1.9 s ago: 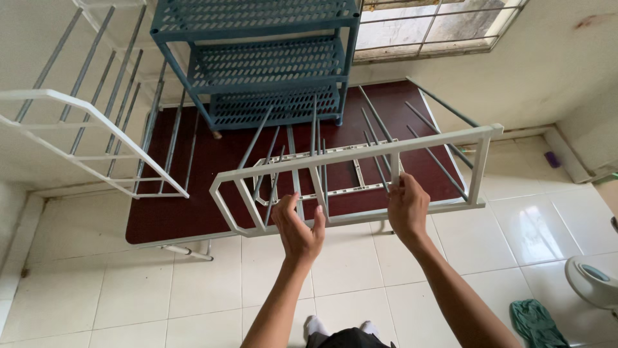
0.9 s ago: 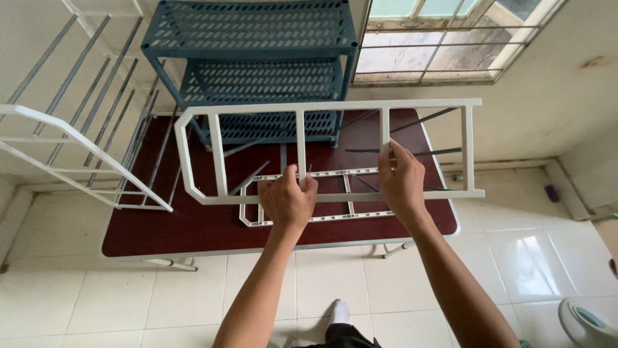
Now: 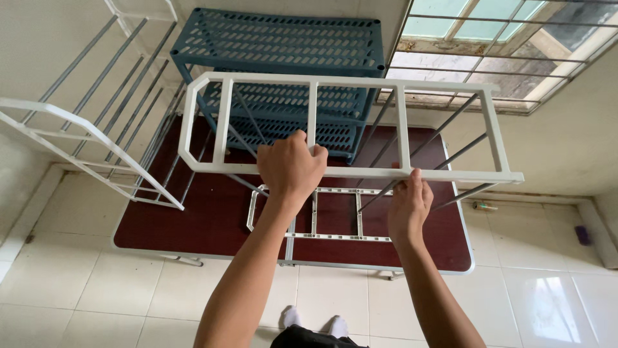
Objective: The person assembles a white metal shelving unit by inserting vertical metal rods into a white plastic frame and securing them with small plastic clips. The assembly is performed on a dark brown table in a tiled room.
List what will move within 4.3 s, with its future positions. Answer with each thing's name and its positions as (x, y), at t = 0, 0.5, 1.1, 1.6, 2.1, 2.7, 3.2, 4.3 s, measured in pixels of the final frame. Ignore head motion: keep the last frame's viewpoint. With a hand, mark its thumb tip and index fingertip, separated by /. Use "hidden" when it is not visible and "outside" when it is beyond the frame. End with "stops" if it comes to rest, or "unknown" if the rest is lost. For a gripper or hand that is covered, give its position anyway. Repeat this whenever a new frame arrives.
white rack side frame with gray metal rods attached: (348, 133) (348, 130) (354, 125) (350, 125) (351, 124) (357, 115) (357, 121) (353, 133)
left hand: (313, 146)/(306, 158) (313, 139)/(306, 153) (317, 177)/(306, 166) (309, 177)/(307, 178) (305, 184)/(304, 179) (312, 183)/(313, 180) (314, 189)/(311, 185) (311, 196)/(314, 191)
right hand: (419, 173)/(402, 170) (409, 161)/(394, 160) (408, 152)/(394, 155) (390, 160)/(380, 159) (377, 188)/(375, 188) (387, 182)/(387, 182) (390, 187)/(388, 186) (382, 199)/(382, 194)

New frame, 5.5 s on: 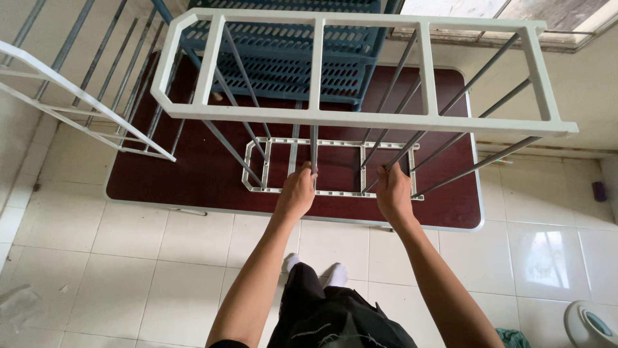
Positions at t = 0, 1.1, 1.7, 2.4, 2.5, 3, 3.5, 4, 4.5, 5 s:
white rack side frame with gray metal rods attached: (359, 85) (366, 92) (378, 75) (384, 73) (381, 67) (381, 67) (402, 72) (399, 71) (401, 71) (410, 68)
white plastic ladder-shaped side frame with sockets: (328, 167) (329, 164) (330, 156) (333, 156) (330, 156) (325, 152) (325, 151) (326, 149) (326, 150) (319, 150)
left hand: (313, 172)/(315, 170) (307, 191)/(310, 187) (308, 181)/(311, 179) (312, 182)/(313, 179) (310, 184)/(306, 175) (259, 177)/(256, 167) (261, 172)/(265, 165) (261, 169)/(266, 165) (262, 171)/(266, 166) (254, 155)/(256, 148)
right hand: (382, 168)/(382, 170) (363, 191)/(365, 187) (364, 182)/(366, 179) (367, 191)/(378, 183) (364, 198)/(371, 196) (284, 187)/(282, 176) (278, 178)/(274, 171) (280, 177)/(275, 171) (277, 177)/(274, 171) (279, 163)/(280, 154)

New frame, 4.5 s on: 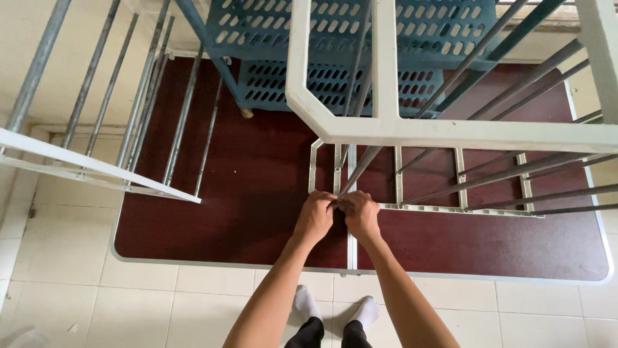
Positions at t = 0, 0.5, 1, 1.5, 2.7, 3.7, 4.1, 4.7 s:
white rack side frame with gray metal rods attached: (531, 68) (546, 63) (557, 79) (555, 88) (555, 102) (558, 106) (552, 101) (549, 129)
left hand: (331, 203)/(336, 198) (321, 184)/(323, 174) (320, 183)/(321, 164) (318, 188)/(320, 168) (319, 188)/(320, 167) (321, 187)/(321, 167) (325, 189)/(319, 171) (328, 151)/(321, 135)
right hand: (345, 208)/(343, 201) (350, 192)/(351, 180) (344, 175)/(348, 165) (341, 173)/(345, 165) (341, 173)/(343, 167) (346, 171)/(343, 168) (332, 175)/(340, 172) (341, 142)/(345, 135)

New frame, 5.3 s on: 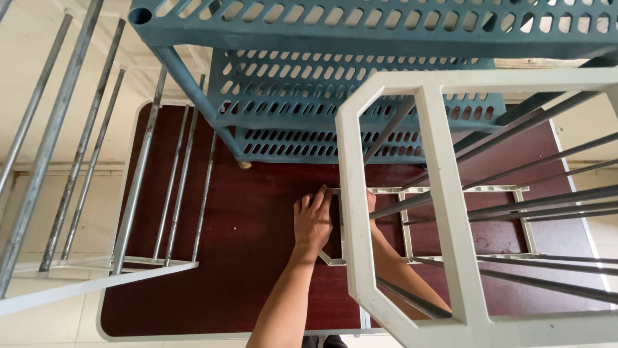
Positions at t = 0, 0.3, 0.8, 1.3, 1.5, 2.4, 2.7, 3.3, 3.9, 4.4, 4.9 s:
white rack side frame with gray metal rods attached: (550, 208) (548, 206) (543, 191) (533, 184) (533, 186) (534, 160) (529, 159) (524, 181) (523, 159) (524, 146) (536, 142)
left hand: (320, 214)/(326, 191) (321, 213)/(327, 189) (321, 212)/(327, 191) (334, 216)/(330, 201) (325, 218)/(325, 203) (324, 220)/(327, 202) (329, 231)/(323, 213) (324, 226)/(325, 212) (324, 231)/(324, 212) (333, 265)/(335, 251) (333, 263)/(335, 256)
right hand: (347, 190)/(345, 191) (347, 191)/(346, 192) (343, 187)/(344, 187) (348, 190)/(344, 187) (346, 191)/(342, 185) (346, 236)/(349, 220) (344, 228)/(344, 222) (347, 229)/(341, 222) (356, 255)/(353, 247) (346, 263)/(346, 258) (350, 262)/(344, 259)

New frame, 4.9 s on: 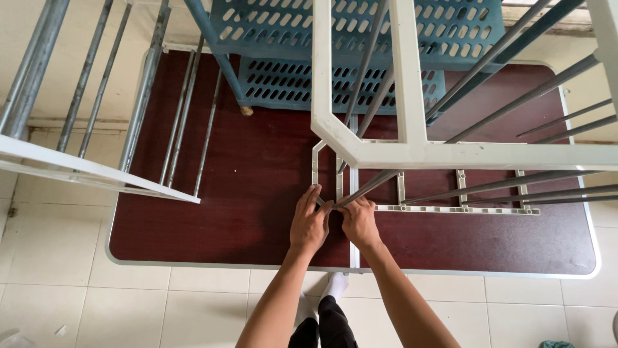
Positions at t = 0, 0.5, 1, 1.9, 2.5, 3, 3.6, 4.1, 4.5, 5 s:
white rack side frame with gray metal rods attached: (536, 82) (536, 83) (541, 82) (564, 84) (556, 85) (543, 86) (545, 84) (534, 82) stops
left hand: (328, 208)/(330, 202) (328, 209)/(330, 201) (328, 207)/(330, 201) (328, 208)/(329, 204) (389, 212)/(389, 199) stops
right hand: (345, 208)/(339, 205) (344, 209)/(339, 204) (339, 208)/(341, 197) (347, 212)/(344, 204) (409, 204)/(409, 190) (414, 205)/(410, 201) (414, 208)/(407, 202) (407, 206)/(404, 202) stops

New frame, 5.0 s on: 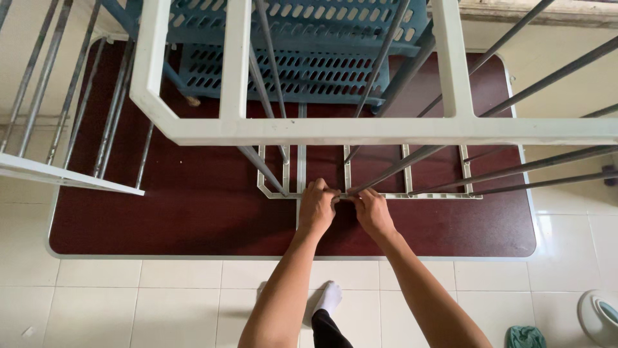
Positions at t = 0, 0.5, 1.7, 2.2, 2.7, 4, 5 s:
white rack side frame with gray metal rods attached: (471, 70) (472, 77) (471, 74) (487, 97) (503, 132) (493, 99) (492, 104)
left hand: (336, 198)/(338, 193) (332, 197)/(338, 192) (333, 168)/(332, 171) (340, 173)/(334, 154) (340, 170)/(334, 154) (348, 178)/(334, 156) (353, 178)/(333, 159)
right hand: (356, 196)/(350, 190) (355, 195)/(350, 190) (354, 161)/(354, 160) (354, 163)/(352, 157) (354, 163)/(353, 159) (350, 167)/(357, 164) (357, 166)/(349, 160)

